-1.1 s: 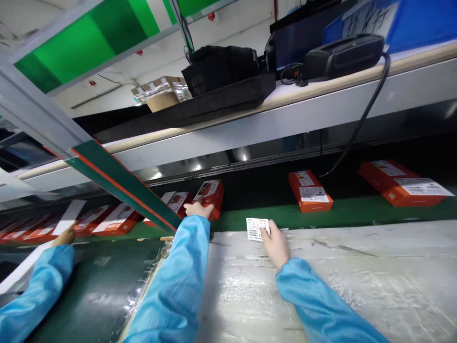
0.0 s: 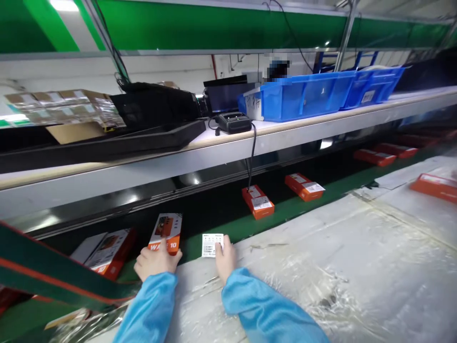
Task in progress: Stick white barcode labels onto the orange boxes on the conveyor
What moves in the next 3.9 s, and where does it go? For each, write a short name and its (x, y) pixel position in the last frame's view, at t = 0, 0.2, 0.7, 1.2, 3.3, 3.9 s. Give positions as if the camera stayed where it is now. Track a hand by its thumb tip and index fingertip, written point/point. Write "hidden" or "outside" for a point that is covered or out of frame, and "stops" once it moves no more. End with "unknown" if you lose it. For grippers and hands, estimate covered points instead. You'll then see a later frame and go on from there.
orange box: (166, 233) (182, 223) (211, 222) (215, 223) stops
white barcode label: (212, 245) (219, 239) (237, 223) (220, 225) hidden (255, 214)
orange box: (106, 253) (106, 253) (106, 253) (106, 253) (138, 230) (145, 237)
left hand: (179, 248)/(162, 239) (194, 241)/(190, 230) (211, 241)/(207, 225) (188, 246)/(189, 237) (158, 248)/(135, 238) (153, 245)/(133, 244)
right hand: (218, 244)/(218, 244) (227, 238)/(225, 239) (241, 227)/(245, 221) (226, 221)/(228, 211) (207, 247)/(212, 250) (202, 245)/(205, 242)

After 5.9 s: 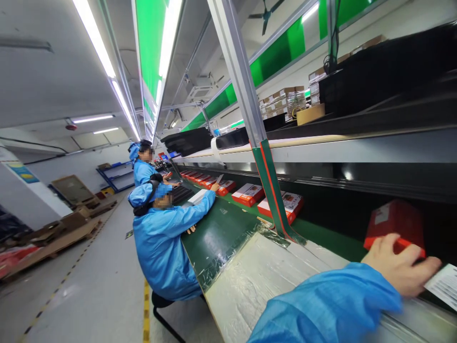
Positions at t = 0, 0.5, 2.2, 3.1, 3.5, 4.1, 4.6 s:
orange box: (281, 206) (281, 206) hidden (320, 204) (327, 208) (337, 214) (393, 223)
white barcode label: hidden hidden (403, 245) (400, 256) (400, 258) (401, 263) outside
left hand: (421, 294)/(433, 281) (359, 240)/(359, 231) unknown

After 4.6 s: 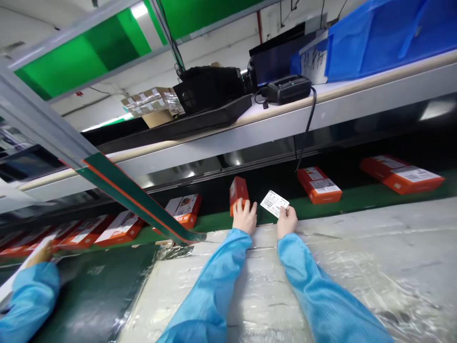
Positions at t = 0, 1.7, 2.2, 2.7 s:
orange box: (239, 194) (265, 193) stops
white barcode label: (274, 203) (265, 196) stops
orange box: (182, 212) (208, 203) (225, 202) (220, 204)
white barcode label: hidden hidden (227, 207) (238, 213)
left hand: (255, 215)/(257, 203) (221, 212)/(209, 211) (233, 221)/(223, 203) (225, 224)/(221, 206)
right hand: (283, 207)/(282, 208) (226, 208)/(233, 206) (231, 207)/(237, 209) (238, 210)/(242, 213)

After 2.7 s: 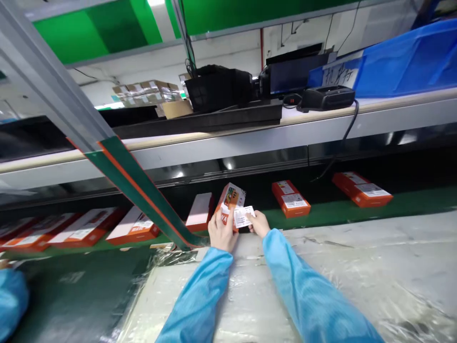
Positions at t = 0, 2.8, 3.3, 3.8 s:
orange box: (228, 206) (324, 192) stops
white barcode label: (243, 216) (328, 194) stops
orange box: (136, 225) (169, 222) (177, 219) (195, 210)
left hand: (233, 228)/(229, 208) (200, 211)/(182, 207) (182, 214)/(181, 211) (213, 214)/(195, 209)

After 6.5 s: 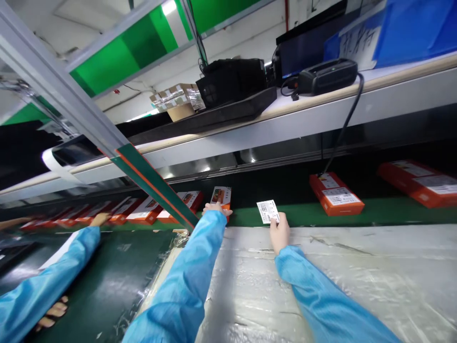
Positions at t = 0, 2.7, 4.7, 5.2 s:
white barcode label: (268, 212) (336, 199) stops
orange box: (182, 206) (243, 197) hidden (258, 201)
white barcode label: hidden (233, 207) (255, 216) (283, 208)
right hand: (274, 220)/(274, 216) (252, 221)/(256, 218) (262, 223)/(262, 221) (293, 214)/(293, 204)

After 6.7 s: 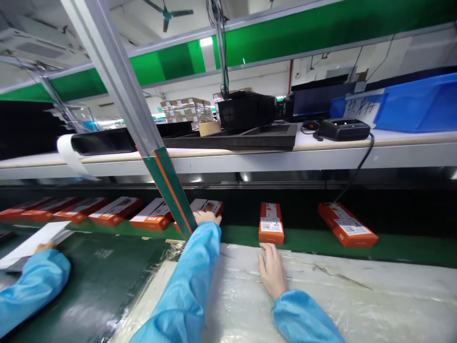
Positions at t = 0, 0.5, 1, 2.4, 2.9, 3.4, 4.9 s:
orange box: (208, 211) (219, 215) (261, 221) (221, 211) (227, 212) hidden (277, 218)
white barcode label: hidden hidden (256, 235) (257, 245) (257, 246) (265, 243) (279, 224)
left hand: (220, 216)/(207, 207) (225, 227)/(209, 217) (254, 245)/(251, 223) (222, 219)/(215, 208) (229, 226)/(216, 217) unknown
right hand: (263, 254)/(260, 246) (265, 252)/(261, 243) (261, 243)/(259, 241) (261, 248)/(258, 246) (261, 249)/(259, 247) (268, 247)/(268, 244) (269, 250)/(268, 237)

